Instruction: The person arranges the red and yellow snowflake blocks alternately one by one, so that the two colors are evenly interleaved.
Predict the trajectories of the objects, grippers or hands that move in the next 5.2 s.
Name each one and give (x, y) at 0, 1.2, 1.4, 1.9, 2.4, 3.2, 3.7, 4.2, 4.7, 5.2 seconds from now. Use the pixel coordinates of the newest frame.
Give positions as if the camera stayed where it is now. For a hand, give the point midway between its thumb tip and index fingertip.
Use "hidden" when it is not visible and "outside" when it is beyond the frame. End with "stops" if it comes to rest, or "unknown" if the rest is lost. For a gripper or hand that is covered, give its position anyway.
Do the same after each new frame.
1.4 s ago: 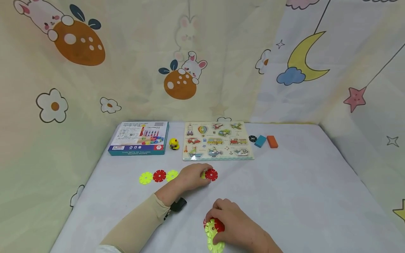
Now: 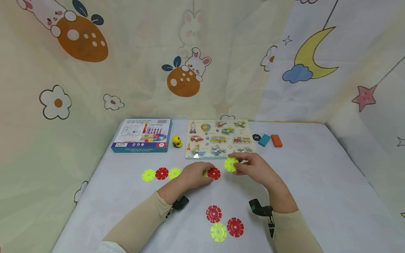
yellow snowflake block: (231, 164) (227, 174) stops
red snowflake block: (214, 214) (214, 214) (214, 214) (214, 214) (214, 214) (217, 215) (231, 182) (247, 168) (241, 173) (240, 174)
left hand: (216, 176) (217, 177) (223, 176) (231, 176) (230, 176) (230, 176) (231, 177) (230, 176) (230, 176) (236, 174)
right hand: (232, 162) (234, 176) (234, 176) (233, 175) (217, 209) (212, 218) (228, 184) (245, 169) (244, 175) (246, 177)

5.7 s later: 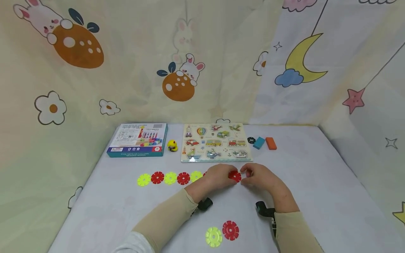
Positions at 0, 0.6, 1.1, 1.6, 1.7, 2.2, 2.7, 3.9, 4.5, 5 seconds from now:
yellow snowflake block: (214, 237) (214, 237) (213, 235) (224, 208) (227, 198) (252, 171) (248, 175) stops
left hand: (238, 179) (237, 178) (237, 178) (238, 178) (238, 178) (238, 178) (238, 178) (239, 179) (250, 179) (250, 178)
right hand: (242, 179) (216, 238) (213, 241) (222, 205) (228, 195) (255, 171) (251, 175) (252, 177) (256, 174) (252, 199)

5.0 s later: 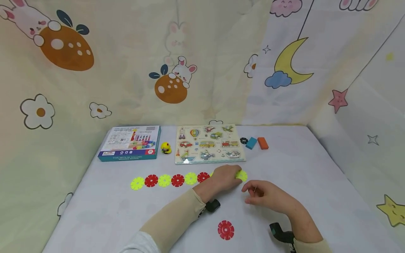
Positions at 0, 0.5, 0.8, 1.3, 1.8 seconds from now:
red snowflake block: (226, 230) (226, 229) (229, 225) (258, 167) (257, 171)
right hand: (246, 197) (226, 233) (228, 230) (255, 170) (257, 172)

